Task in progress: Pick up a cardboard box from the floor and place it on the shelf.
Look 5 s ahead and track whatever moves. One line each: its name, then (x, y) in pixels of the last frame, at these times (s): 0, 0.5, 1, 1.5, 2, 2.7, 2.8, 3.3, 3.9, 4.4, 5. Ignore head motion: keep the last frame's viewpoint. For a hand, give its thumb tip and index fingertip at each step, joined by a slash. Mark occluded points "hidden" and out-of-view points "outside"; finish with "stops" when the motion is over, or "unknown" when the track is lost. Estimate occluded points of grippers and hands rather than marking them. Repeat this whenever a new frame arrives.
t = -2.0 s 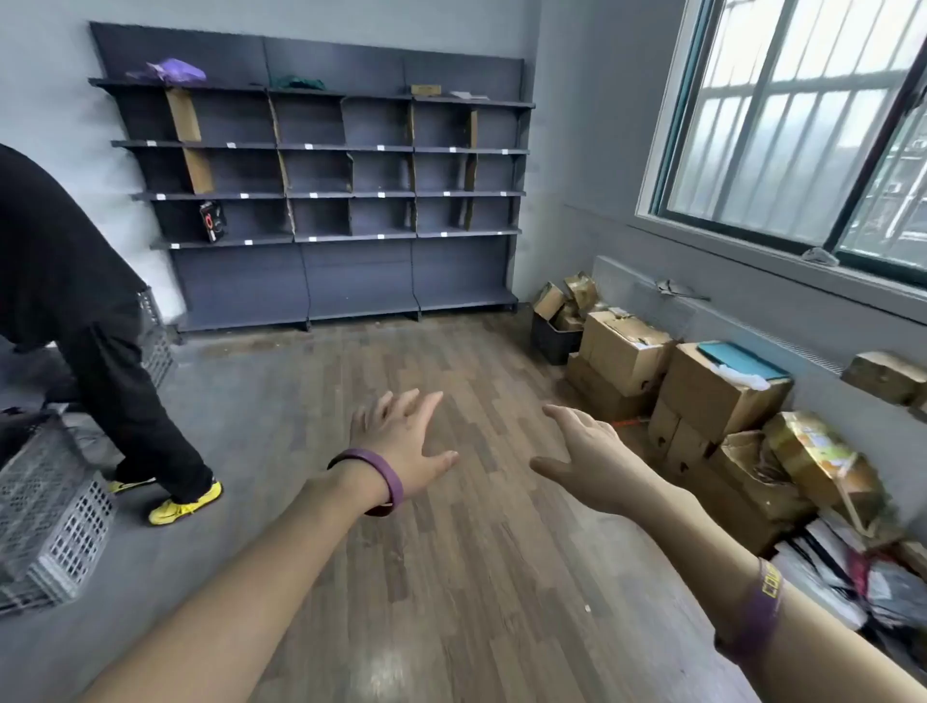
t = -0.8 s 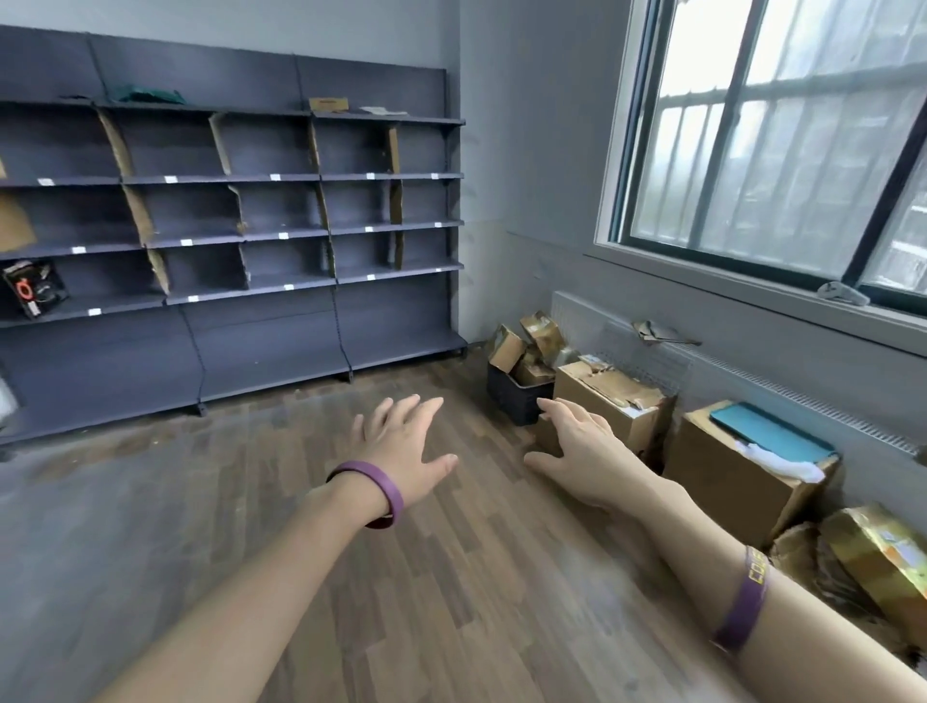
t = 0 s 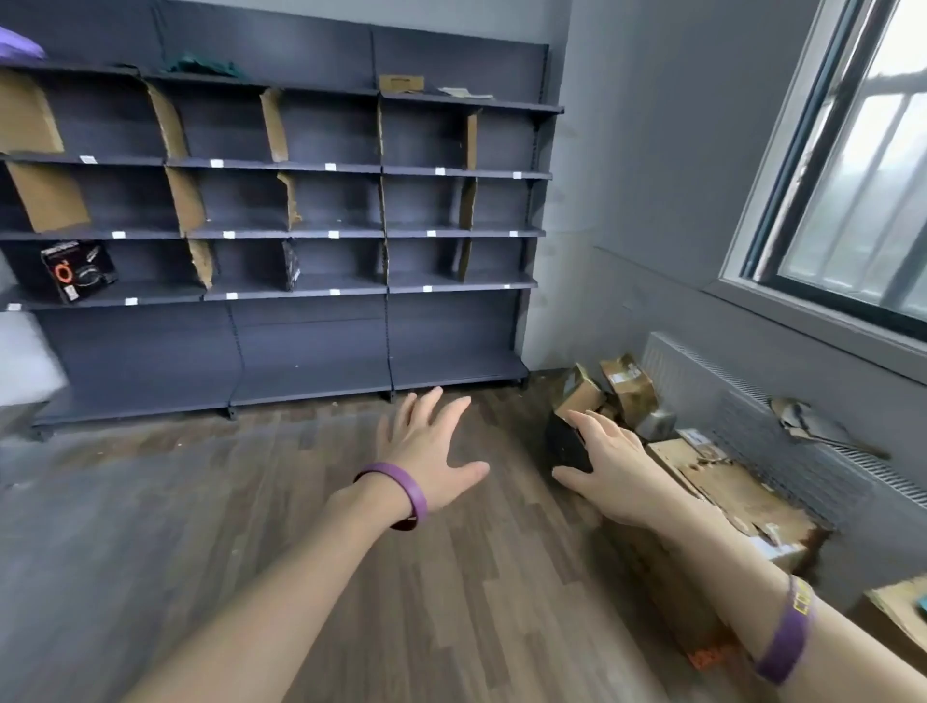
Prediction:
long cardboard box with clear tape: (629, 387) (629, 387) (629, 387) (629, 387) (629, 387) (629, 387) (629, 387) (627, 387) (625, 391) (625, 308) (558, 219)
left hand: (484, 456)/(468, 392) (496, 324)/(493, 295) (523, 288)/(518, 270) (550, 267)/(546, 253) (574, 263)/(575, 254) (618, 276)/(622, 270) (619, 282)/(622, 278) (623, 343)/(628, 344) (618, 351)/(622, 351) (602, 279)/(595, 274) (541, 215)/(526, 197)
right hand: (551, 465)/(568, 405) (550, 339)/(568, 310) (563, 296)/(574, 278) (582, 278)/(591, 265) (596, 275)/(611, 267) (634, 287)/(651, 283) (637, 295)/(654, 294) (635, 361)/(651, 371) (635, 367)/(660, 370) (637, 294)/(659, 286) (576, 219)/(590, 201)

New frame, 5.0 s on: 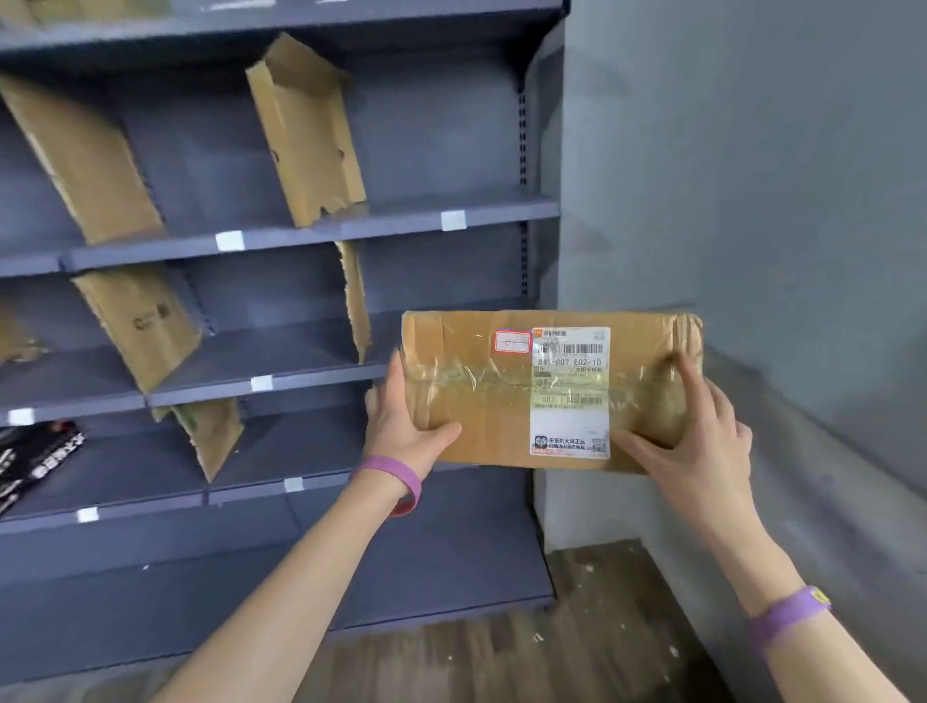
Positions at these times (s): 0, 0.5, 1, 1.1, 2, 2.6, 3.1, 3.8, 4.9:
long cardboard box with clear tape: (550, 388) (407, 342) (287, 358) (221, 365) outside outside outside outside outside
left hand: (458, 419)/(397, 344) (305, 384)/(223, 305) (192, 414)/(89, 350) (120, 428)/(0, 367) outside outside outside outside outside
right hand: (614, 430)/(678, 348) (475, 380)/(528, 291) (358, 378)/(392, 291) (298, 384)/(329, 296) outside outside outside outside outside

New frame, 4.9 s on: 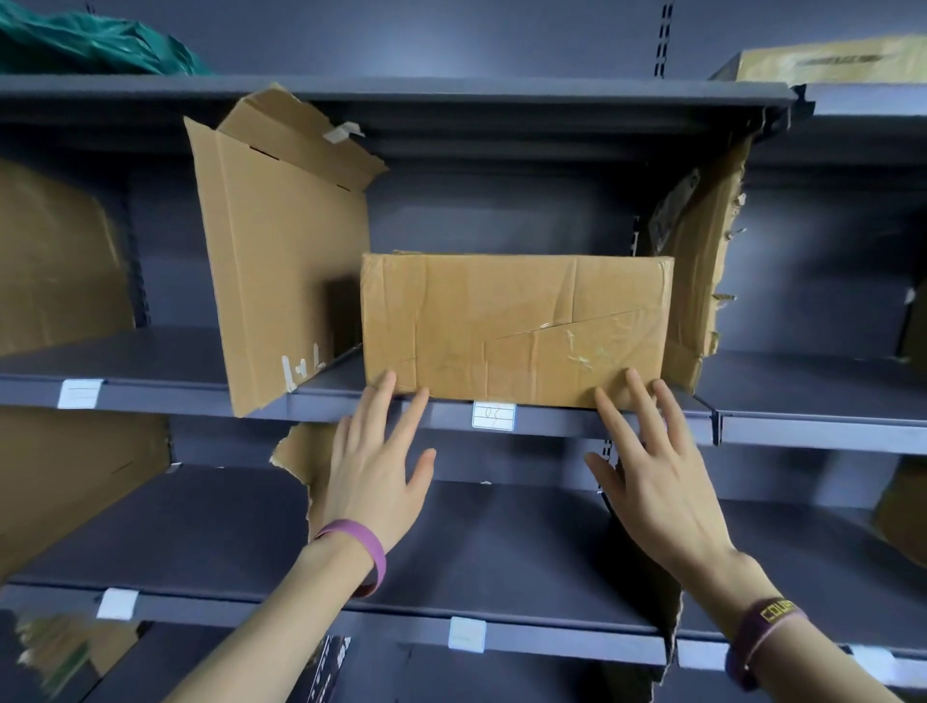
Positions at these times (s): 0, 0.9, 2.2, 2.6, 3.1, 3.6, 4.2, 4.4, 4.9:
long cardboard box with clear tape: (516, 328) (452, 311) stops
left hand: (426, 448)/(419, 389) (520, 515)/(516, 441) unknown
right hand: (595, 456)/(605, 396) (618, 530)/(643, 462) unknown

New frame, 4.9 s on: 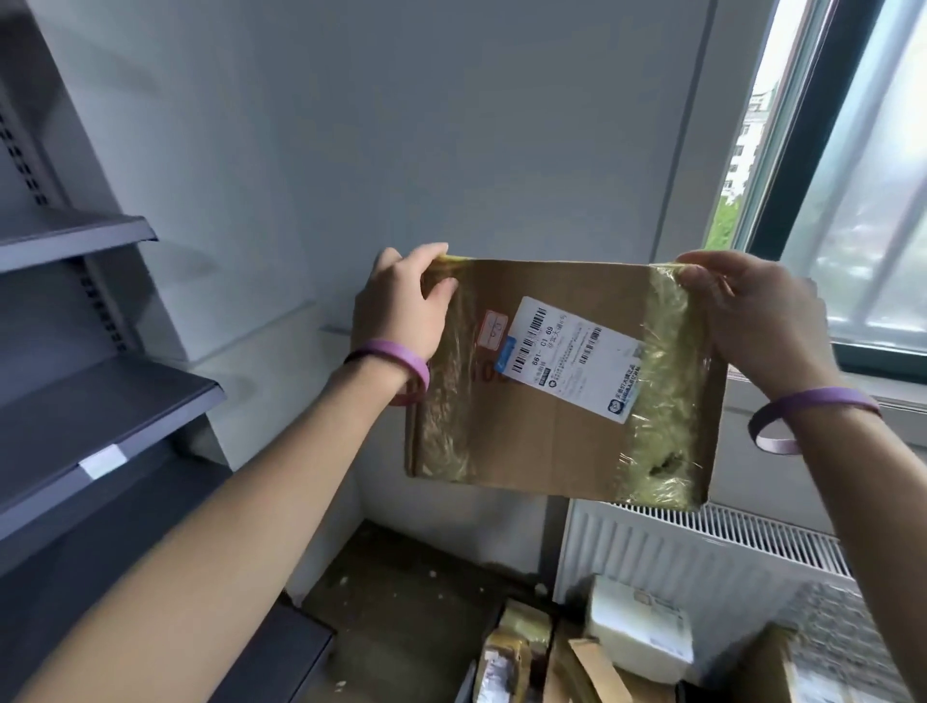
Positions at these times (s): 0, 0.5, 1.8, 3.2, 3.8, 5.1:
cardboard box with yellow-green taped ends: (565, 381) (532, 358) outside hidden hidden hidden
left hand: (448, 272)/(441, 237) (400, 323)/(369, 273) unknown
right hand: (684, 262)/(674, 259) (684, 286)/(671, 284) outside unknown

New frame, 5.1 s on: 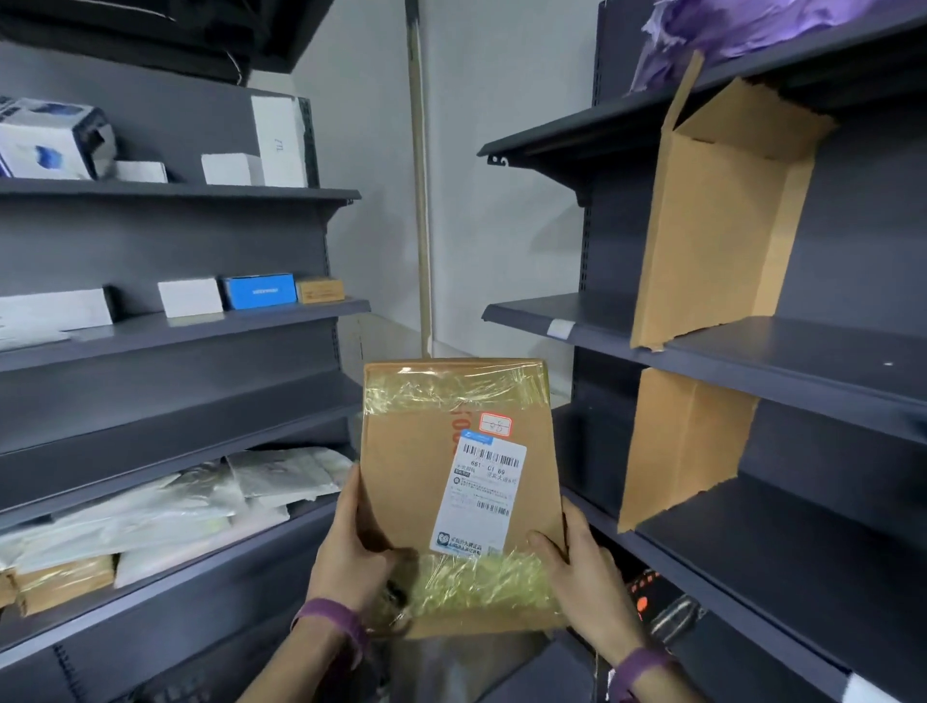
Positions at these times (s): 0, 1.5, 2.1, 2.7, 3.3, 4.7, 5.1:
cardboard box with yellow-green taped ends: (461, 496) (441, 507) (434, 593) (491, 650) outside (848, 611) (908, 586)
left hand: (407, 564)/(368, 459) (397, 533)/(411, 466) (382, 617)/(406, 539) (421, 658)/(452, 558) outside (734, 590)/(737, 499) (801, 549)/(776, 482)
right hand: (532, 537)/(544, 494) (475, 573)/(512, 550) (477, 673)/(517, 646) outside outside outside outside

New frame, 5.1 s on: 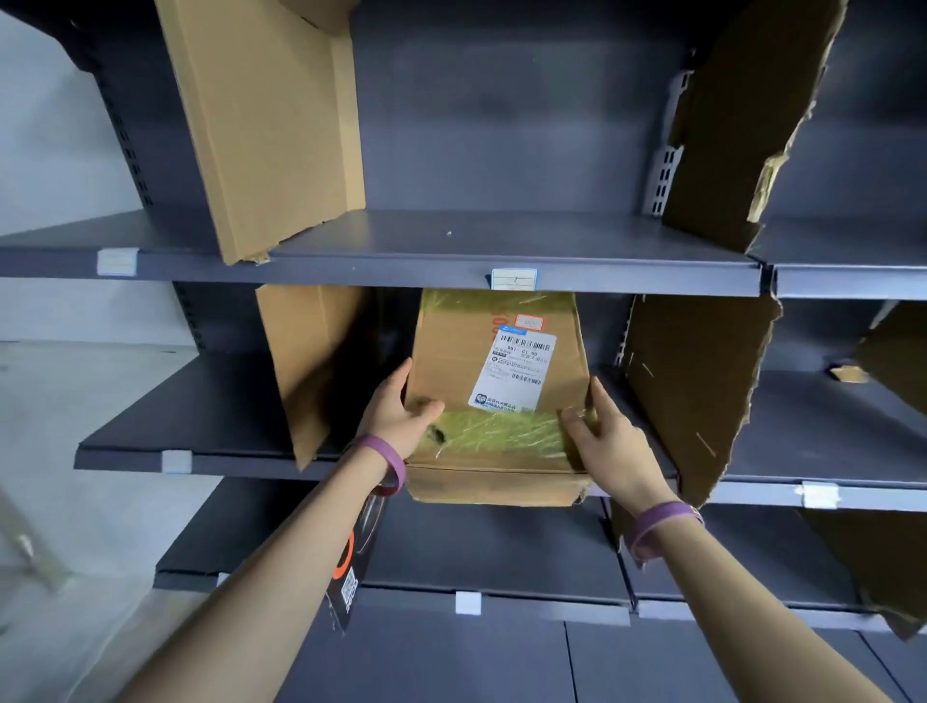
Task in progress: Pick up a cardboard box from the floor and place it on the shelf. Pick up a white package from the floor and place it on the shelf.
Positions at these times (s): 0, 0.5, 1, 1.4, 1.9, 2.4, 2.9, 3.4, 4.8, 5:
cardboard box with yellow-green taped ends: (500, 394) (504, 407) (495, 390) (499, 371) (493, 378) hidden hidden hidden hidden hidden
left hand: (442, 404)/(412, 358) (419, 460)/(395, 412) (441, 511)/(451, 449) (448, 482)/(458, 429) (713, 661)/(720, 581) outside outside unknown
right hand: (564, 411)/(586, 375) (580, 486)/(590, 425) (557, 522)/(535, 457) (551, 490)/(533, 432) (789, 685)/(854, 632) unknown

